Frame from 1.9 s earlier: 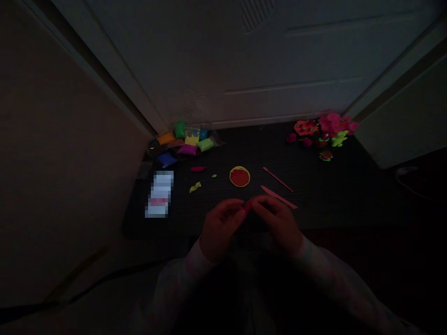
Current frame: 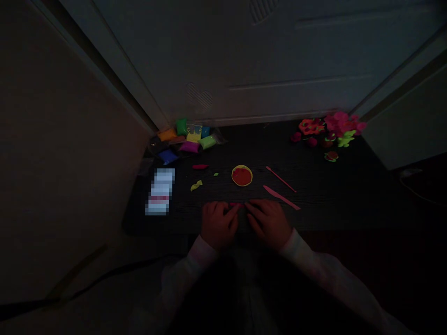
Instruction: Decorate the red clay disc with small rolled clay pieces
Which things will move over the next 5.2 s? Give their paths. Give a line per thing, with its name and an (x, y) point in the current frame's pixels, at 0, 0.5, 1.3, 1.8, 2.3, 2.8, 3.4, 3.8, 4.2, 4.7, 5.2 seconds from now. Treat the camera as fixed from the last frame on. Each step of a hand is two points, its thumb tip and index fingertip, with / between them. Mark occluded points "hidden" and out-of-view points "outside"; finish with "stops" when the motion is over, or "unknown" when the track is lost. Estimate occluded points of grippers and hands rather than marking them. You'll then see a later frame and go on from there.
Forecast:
left hand: (235, 215)/(239, 205) (239, 218)/(241, 208) (236, 217)/(237, 207) (235, 218)/(235, 208) (235, 218)/(236, 208) (232, 217)/(233, 207) stops
right hand: (249, 216)/(243, 205) (248, 218)/(243, 208) (245, 219)/(240, 207) (243, 219)/(238, 206) (244, 219)/(240, 207) (242, 219)/(237, 207) (244, 219)/(239, 206) (242, 219)/(238, 207) (240, 219)/(235, 207) (237, 219)/(232, 207) (240, 219)/(235, 207)

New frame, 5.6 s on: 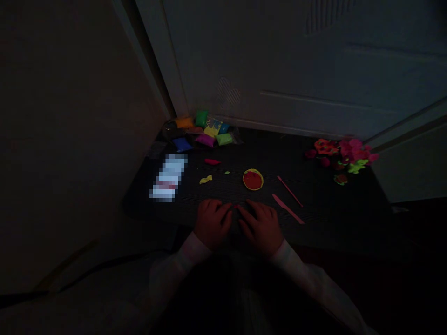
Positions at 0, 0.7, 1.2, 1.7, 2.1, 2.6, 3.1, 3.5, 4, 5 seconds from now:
small red clay piece: (237, 206) (234, 208) (242, 205) (242, 207) (241, 208) (244, 216) (263, 232) (263, 239) (261, 236) (274, 193)
left hand: (230, 213)/(231, 205) (226, 212)/(227, 205) (226, 211)/(228, 205) (226, 212)/(228, 205) (226, 212)/(228, 206) (237, 215)/(241, 216) (263, 233)/(265, 231) (265, 241)/(261, 240) (263, 237)/(259, 236) (246, 207)/(248, 208)
right hand: (242, 221)/(237, 207) (234, 224)/(231, 209) (253, 220)/(250, 210) (245, 215)/(247, 208) (242, 209)/(244, 207) (247, 221)/(247, 215) (261, 237)/(259, 229) (257, 245)/(259, 237) (257, 243)/(257, 235) (273, 197)/(271, 194)

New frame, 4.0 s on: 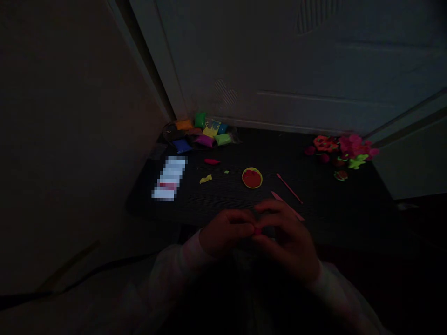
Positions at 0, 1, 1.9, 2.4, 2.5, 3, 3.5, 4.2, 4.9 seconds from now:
small red clay piece: (257, 230) (272, 190) (271, 185) stops
small green clay lump: (226, 172) (226, 172) (226, 172) (226, 172) (226, 172) (226, 172) (226, 172) (227, 171) (258, 208)
left hand: (259, 231)/(257, 231) (245, 204)/(247, 205) (232, 199)/(235, 199) (232, 199)/(235, 199) (232, 199)/(235, 199) (230, 191)/(232, 189) (213, 166)/(216, 159) (227, 172)/(228, 171) (255, 211)/(257, 210)
right hand: (254, 238)/(254, 229) (272, 194)/(270, 191) (272, 186)/(271, 184) (273, 188)/(273, 184) (274, 188)/(274, 184) (276, 208)/(274, 205) (276, 209)/(272, 206) (276, 208)/(273, 206) (263, 215)/(258, 207)

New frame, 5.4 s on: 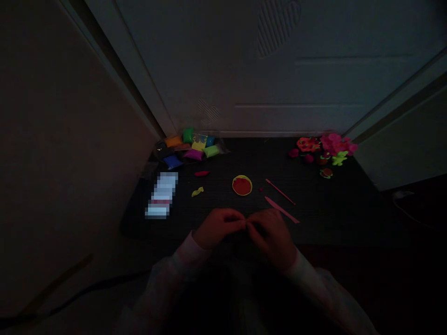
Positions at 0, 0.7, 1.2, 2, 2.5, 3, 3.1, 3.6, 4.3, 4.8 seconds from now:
left hand: (246, 225)/(247, 225) (226, 205)/(226, 204) (223, 201)/(225, 200) stops
right hand: (249, 225)/(246, 226) (256, 218)/(256, 213) (252, 215)/(251, 216) (250, 218)/(253, 220) (251, 217)/(250, 219) (252, 216)/(249, 216) (250, 217)/(250, 217) (249, 220)/(249, 209) (251, 224)/(247, 212) (251, 227)/(248, 212)

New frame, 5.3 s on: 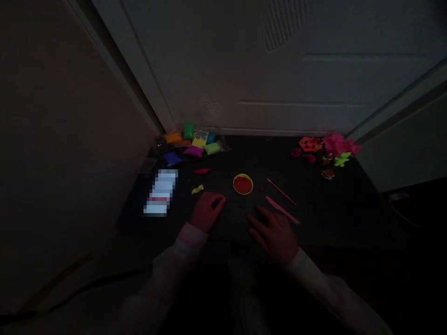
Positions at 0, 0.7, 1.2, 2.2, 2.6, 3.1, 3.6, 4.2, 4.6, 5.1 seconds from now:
left hand: (224, 201)/(225, 199) (224, 200)/(225, 200) (224, 200)/(225, 200) (224, 200)/(225, 200) (224, 200)/(225, 200) (224, 201)/(225, 199) (224, 201)/(225, 200) (224, 200)/(226, 198) (237, 207)/(238, 203) (245, 213)/(248, 211)
right hand: (252, 229)/(248, 215) (254, 229)/(250, 216) (254, 230)/(250, 216) (254, 232)/(249, 216) (254, 232)/(251, 216) (255, 233)/(251, 218) (258, 236)/(254, 219) (284, 214)/(261, 205) (265, 230)/(255, 211) (259, 234)/(249, 210)

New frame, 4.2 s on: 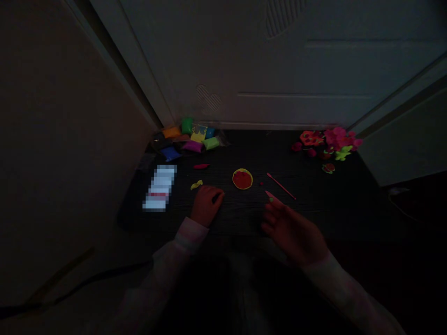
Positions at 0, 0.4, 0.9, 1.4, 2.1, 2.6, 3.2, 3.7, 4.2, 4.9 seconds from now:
small red clay piece: (261, 184) (261, 184) (261, 184) (261, 185) (265, 209) (263, 212) (260, 210) (255, 195) stops
small green clay lump: hidden hidden (223, 193) (223, 193) (223, 193) (223, 193) (223, 193) (223, 192) (223, 192) (250, 213)
left hand: (223, 194)/(225, 193) (236, 201)/(237, 198) (245, 207)/(247, 205) (245, 205)/(246, 203) (255, 210)/(255, 210) (256, 213)/(258, 214) (255, 212)/(254, 209) (230, 197)/(232, 194) (222, 194)/(223, 188) (249, 214)/(250, 212)
right hand: (284, 207)/(260, 200) (265, 223)/(255, 205) (258, 228)/(248, 204) (263, 186)/(263, 180) (266, 218)/(262, 209) (265, 219)/(261, 210) (261, 218)/(258, 211) (257, 199)/(256, 195) (255, 198)/(255, 195) (254, 219)/(249, 214)

